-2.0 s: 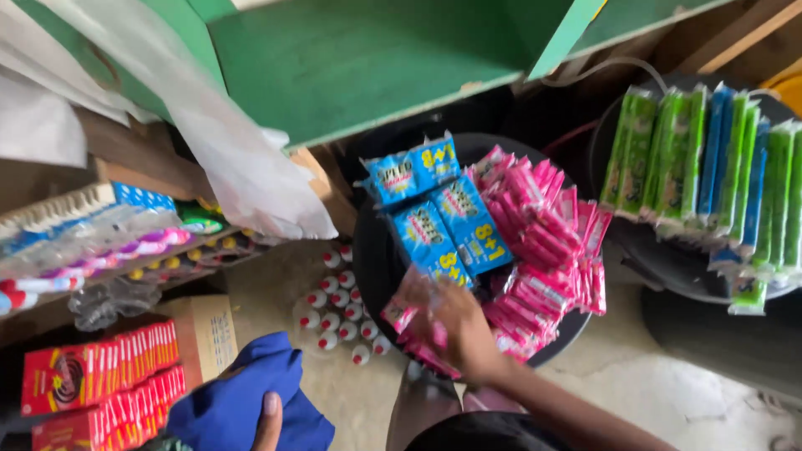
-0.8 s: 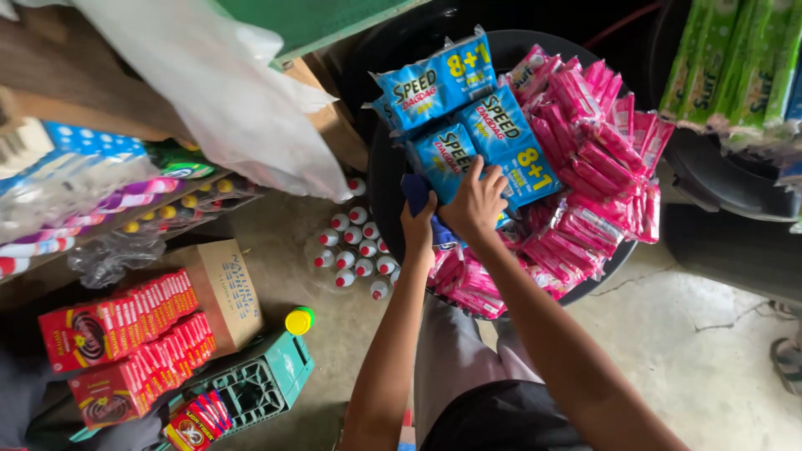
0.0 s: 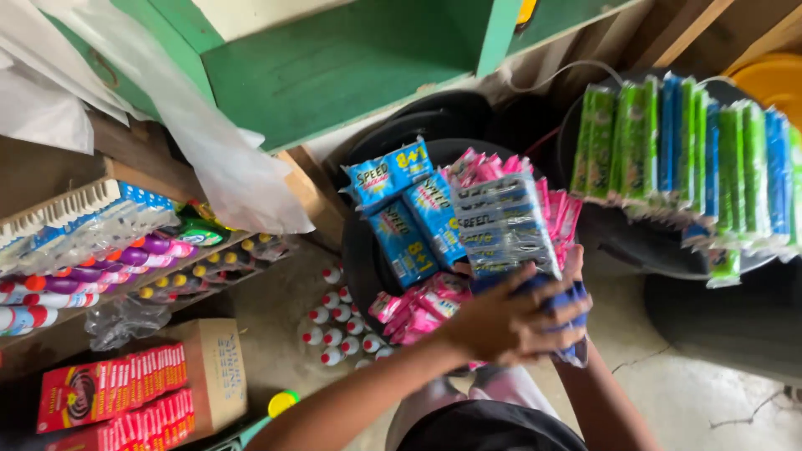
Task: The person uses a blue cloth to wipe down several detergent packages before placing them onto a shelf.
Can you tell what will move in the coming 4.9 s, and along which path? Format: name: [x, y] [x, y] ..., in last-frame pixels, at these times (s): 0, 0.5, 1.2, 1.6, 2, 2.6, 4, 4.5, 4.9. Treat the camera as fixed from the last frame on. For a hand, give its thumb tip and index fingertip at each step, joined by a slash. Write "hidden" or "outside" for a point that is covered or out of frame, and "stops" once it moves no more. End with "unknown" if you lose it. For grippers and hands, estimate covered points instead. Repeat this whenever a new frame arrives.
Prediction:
blue cloth: [558, 313] [629, 259] [652, 260] [558, 146] [498, 157] [416, 220] [453, 137] [446, 164] outside
blue Speed detergent multipack: [508, 238] [530, 246] [511, 199] [540, 204] [523, 185] [476, 208] [503, 115] [565, 90] outside
left hand: [555, 352]/[582, 324] [637, 286]/[623, 263] [663, 307]/[673, 270] [585, 173]/[569, 131] [535, 180]/[499, 148] [445, 215]/[450, 200] [486, 175]/[439, 144] [461, 193]/[482, 157] outside
right hand: [561, 253]/[515, 240] [608, 239]/[571, 220] [575, 213]/[564, 219] [606, 179]/[543, 174] [561, 173]/[534, 169] [496, 187]/[492, 152] [580, 99]/[513, 80] [615, 154]/[647, 67] outside

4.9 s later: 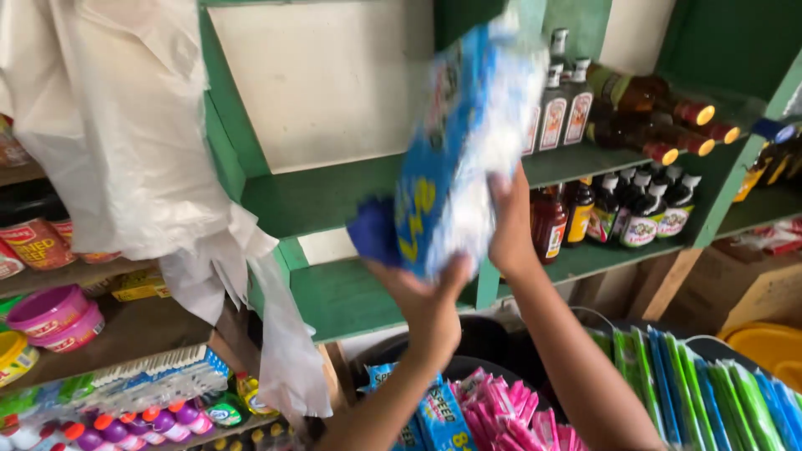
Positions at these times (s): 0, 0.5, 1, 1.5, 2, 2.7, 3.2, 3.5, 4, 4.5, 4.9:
blue cloth: [375, 231] [377, 53] outside outside outside [425, 350] outside [400, 449] [410, 449] outside outside
blue Speed detergent multipack: [464, 150] outside outside outside hidden hidden hidden hidden hidden hidden hidden
blue Speed detergent multipack: [454, 394] [454, 394] [454, 394] [454, 394] [454, 394] [454, 394] [454, 394] [454, 394] [454, 394] [444, 373] [442, 384]
left hand: [465, 257]/[378, 223] [443, 89]/[384, 58] outside outside outside [423, 354]/[404, 340] outside outside/[360, 442] [415, 444]/[413, 443] outside outside
right hand: [496, 185]/[500, 147] [438, 64]/outside outside outside unknown

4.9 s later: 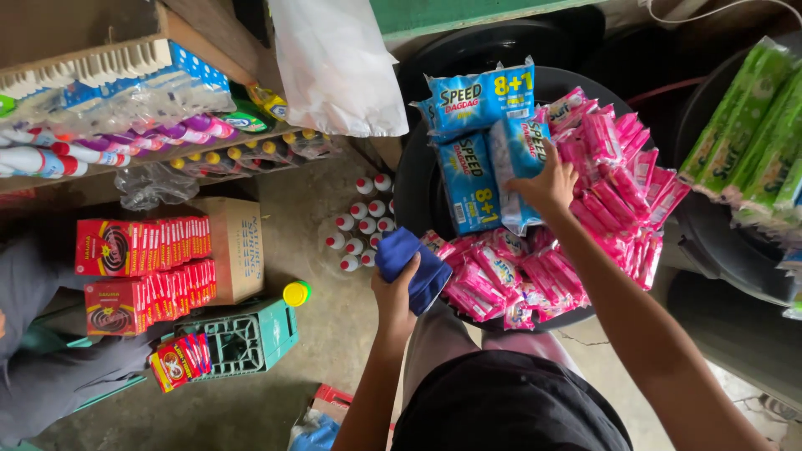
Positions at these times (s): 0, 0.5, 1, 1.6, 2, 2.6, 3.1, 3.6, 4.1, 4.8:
blue cloth: [412, 266] [607, 252] [768, 345] outside outside [773, 206] [628, 228] [744, 289] outside outside
blue Speed detergent multipack: [520, 169] [553, 192] [650, 189] [686, 263] [693, 203] [705, 237] [720, 247] outside [734, 283] [756, 267]
left hand: [417, 257]/[404, 247] [622, 286]/[590, 238] [732, 343]/[745, 325] outside outside outside/[785, 180] [723, 272]/[676, 206] outside/[758, 227] outside outside
right hand: [509, 190]/[547, 140] [622, 223]/[552, 208] [763, 206]/[654, 181] outside/[695, 206] [793, 233]/[754, 195] [751, 235]/[734, 210] outside/[714, 199] outside outside/[776, 192] outside/[761, 194]

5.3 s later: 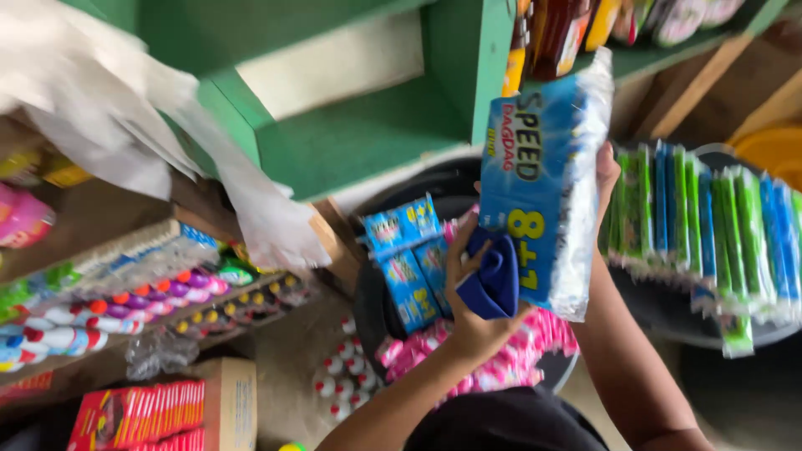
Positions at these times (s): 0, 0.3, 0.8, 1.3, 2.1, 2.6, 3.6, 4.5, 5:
blue cloth: [490, 273] [452, 45] outside outside [368, 82] [363, 380] [360, 323] [581, 305] [541, 241]
blue Speed detergent multipack: [544, 194] outside hidden outside hidden hidden hidden hidden hidden
blue Speed detergent multipack: [409, 288] [409, 288] [409, 288] [409, 288] [409, 288] [409, 288] [438, 305] [507, 295] [530, 311]
left hand: [548, 294]/[477, 225] [561, 46]/outside unknown
right hand: [608, 140]/[521, 119] outside unknown

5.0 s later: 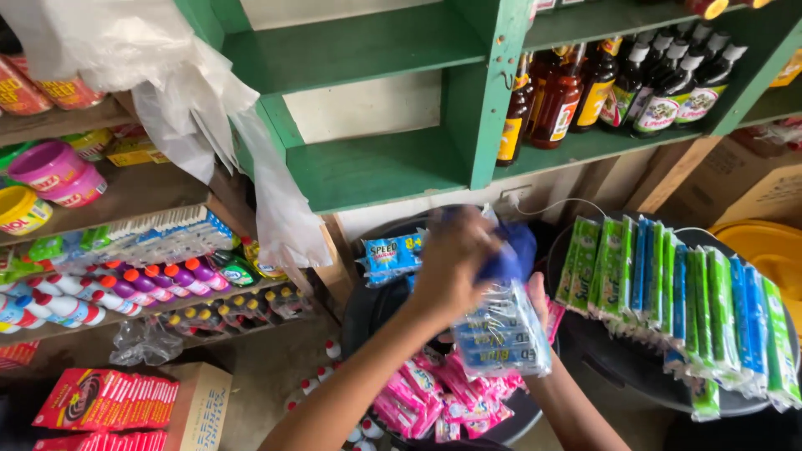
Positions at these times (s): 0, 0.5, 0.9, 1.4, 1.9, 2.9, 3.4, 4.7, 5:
blue cloth: [504, 248] [460, 254] [445, 295] [416, 271] [492, 206] outside outside [403, 140] [361, 358]
blue Speed detergent multipack: [495, 313] [500, 290] [503, 267] [455, 231] [506, 260] outside outside hidden hidden
left hand: [505, 294]/[502, 260] [475, 278]/[459, 241] [487, 315]/[458, 280] [469, 283]/[426, 250] [498, 239]/[482, 192] outside outside [395, 135]/[381, 130] [357, 344]/[360, 343]
right hand: [537, 285]/[494, 264] [544, 269]/[490, 257] [551, 260]/[509, 246] [465, 300]/[498, 223] [547, 260]/[507, 247] outside outside [463, 153]/[474, 111] [487, 309]/[483, 293]

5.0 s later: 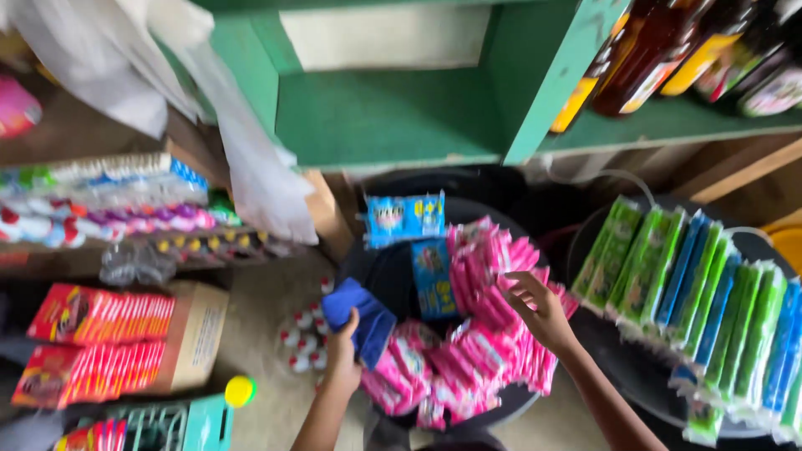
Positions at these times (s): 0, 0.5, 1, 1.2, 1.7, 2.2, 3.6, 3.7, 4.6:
blue cloth: [360, 318] [327, 371] [301, 351] [321, 340] [433, 237] [633, 280] [545, 268] [534, 311] [414, 239]
blue Speed detergent multipack: [434, 278] [434, 278] [420, 237] [414, 246] [424, 311] [662, 440] outside outside hidden
left hand: [357, 306]/[360, 300] [319, 361]/[325, 356] [299, 340]/[298, 337] [318, 329]/[319, 326] [445, 251]/[430, 229] [634, 329]/[643, 247] [581, 307]/[539, 225] [566, 343]/[522, 257] [496, 278]/[480, 225]
right hand: [507, 293]/[506, 273] [427, 280]/[449, 261] [441, 272]/[466, 240] [437, 273]/[466, 243] [472, 273]/[462, 243] [653, 253]/[581, 231] [670, 255]/[606, 223] [666, 258]/[594, 217] [500, 295]/[596, 271]

